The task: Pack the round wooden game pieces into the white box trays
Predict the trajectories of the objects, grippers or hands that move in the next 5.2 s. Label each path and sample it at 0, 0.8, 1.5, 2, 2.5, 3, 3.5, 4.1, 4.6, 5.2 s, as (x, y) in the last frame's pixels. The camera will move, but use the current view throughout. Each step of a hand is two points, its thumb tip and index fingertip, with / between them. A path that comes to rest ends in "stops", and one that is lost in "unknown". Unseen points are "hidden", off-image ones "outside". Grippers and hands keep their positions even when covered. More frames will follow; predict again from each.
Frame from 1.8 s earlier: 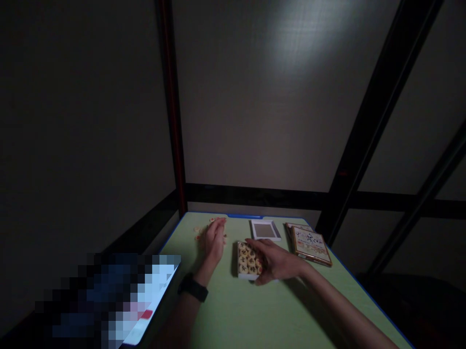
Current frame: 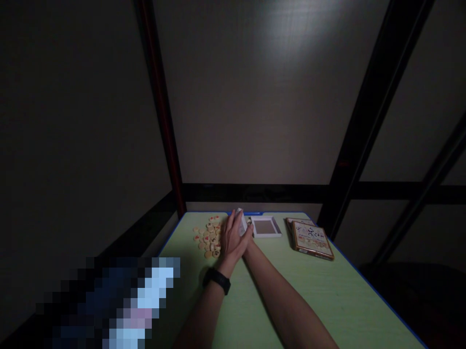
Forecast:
white box tray: (241, 222) (230, 222) (213, 216) (204, 213) (191, 218) (194, 221) (198, 221) (236, 229) (266, 237) (267, 241)
pile of round wooden game pieces: (217, 236) (209, 237) (223, 250) (226, 238) (220, 235) (221, 243) (221, 238) stops
left hand: (249, 226)/(242, 210) (239, 226)/(228, 208) (216, 218)/(211, 206) (204, 216)/(203, 205) (188, 218)/(187, 208) (191, 220)/(190, 209) (195, 220)/(195, 208) (220, 217)/(225, 213) (255, 232)/(252, 222) (254, 247)/(261, 237)

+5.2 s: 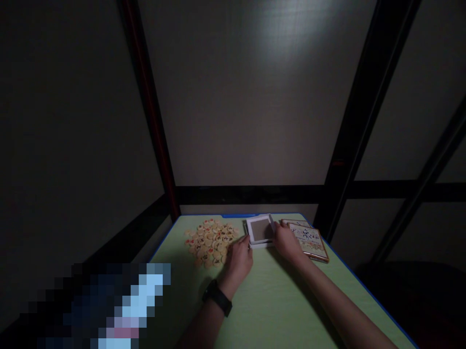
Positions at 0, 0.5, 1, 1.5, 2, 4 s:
left hand: (248, 250)/(256, 239) (247, 248)/(258, 242) (249, 243)/(253, 231) (212, 247)/(213, 235) (210, 239)/(211, 231) (208, 248)/(212, 249)
right hand: (279, 236)/(272, 229) (281, 236)/(273, 230) (280, 232)/(274, 225) (217, 265)/(221, 241) (213, 254)/(215, 236) (227, 235)/(223, 237)

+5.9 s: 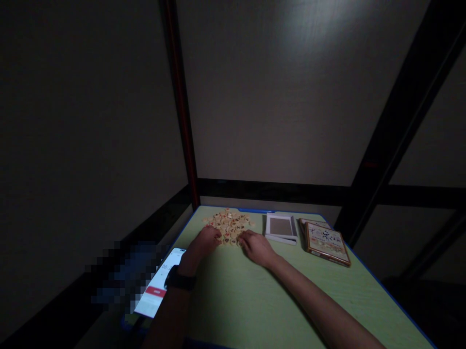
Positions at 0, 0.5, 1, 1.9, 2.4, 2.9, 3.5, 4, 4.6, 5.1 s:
left hand: (216, 241)/(221, 238) (212, 230)/(215, 232) (208, 235)/(209, 233) (208, 232)/(208, 236) (209, 235)/(213, 239) (209, 233)/(213, 233) (210, 234)/(215, 232) (212, 234)/(216, 234) (229, 239)/(230, 233) (222, 235)/(230, 228)
right hand: (241, 240)/(239, 244) (240, 236)/(238, 237) (240, 238)/(239, 240) (242, 233)/(242, 237) (244, 237)/(239, 238) (237, 234)/(236, 240) (233, 236)/(229, 237) (238, 235)/(236, 240) (249, 228)/(245, 233) (233, 230)/(231, 229)

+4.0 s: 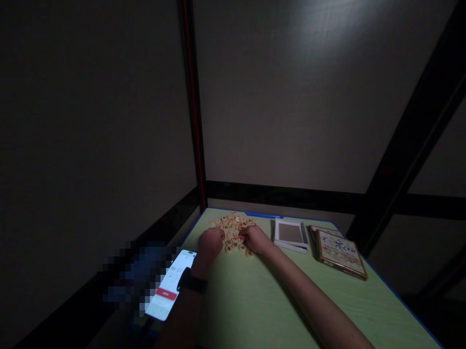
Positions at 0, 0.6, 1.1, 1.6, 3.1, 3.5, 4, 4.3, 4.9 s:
left hand: (220, 238)/(224, 238) (237, 243)/(237, 237) (229, 239)/(237, 231) (228, 239)/(236, 230) (230, 239)/(235, 233) (224, 233)/(230, 226) (214, 235)/(218, 234) (216, 234)/(220, 232) (208, 238)/(213, 237)
right hand: (246, 239)/(244, 245) (256, 233)/(253, 238) (241, 234)/(238, 233) (242, 232)/(242, 234) (246, 234)/(240, 236) (251, 229)/(245, 232) (230, 234)/(225, 233) (229, 233)/(223, 231) (264, 227)/(258, 229)

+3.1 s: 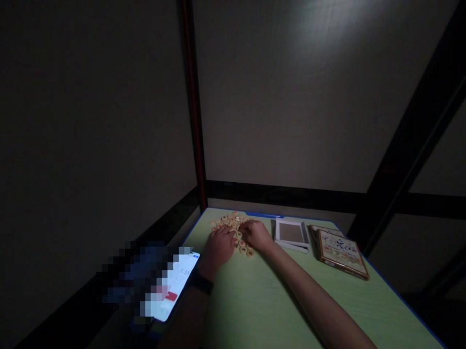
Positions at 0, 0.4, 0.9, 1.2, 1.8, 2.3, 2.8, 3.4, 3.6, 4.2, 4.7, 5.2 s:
left hand: (231, 239)/(236, 232) (224, 233)/(231, 226) (215, 235)/(218, 233) (217, 234)/(220, 232) (209, 238)/(213, 237) (210, 242)/(215, 239) (215, 232)/(216, 234) (220, 235)/(220, 232) (219, 236)/(221, 232) (217, 238)/(221, 233) (217, 235)/(219, 237) (214, 235)/(217, 236)
right hand: (247, 234)/(240, 235) (251, 229)/(246, 232) (230, 234)/(225, 233) (230, 232)/(224, 231) (265, 227)/(259, 229) (267, 237)/(260, 240) (265, 237)/(257, 239) (247, 234)/(243, 237) (232, 235)/(231, 233) (233, 236)/(230, 232) (235, 234)/(231, 233) (235, 232)/(232, 231)

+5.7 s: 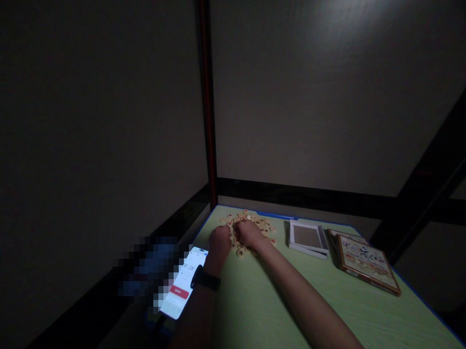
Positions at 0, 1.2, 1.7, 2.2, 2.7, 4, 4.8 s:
left hand: (223, 235)/(227, 236) (235, 234)/(236, 231) (235, 235)/(237, 234) stops
right hand: (241, 233)/(236, 232) (275, 231)/(273, 228) (276, 230)/(271, 228) (279, 237)/(272, 234) (261, 232)/(259, 229) (260, 236)/(258, 234) (266, 234)/(258, 235)

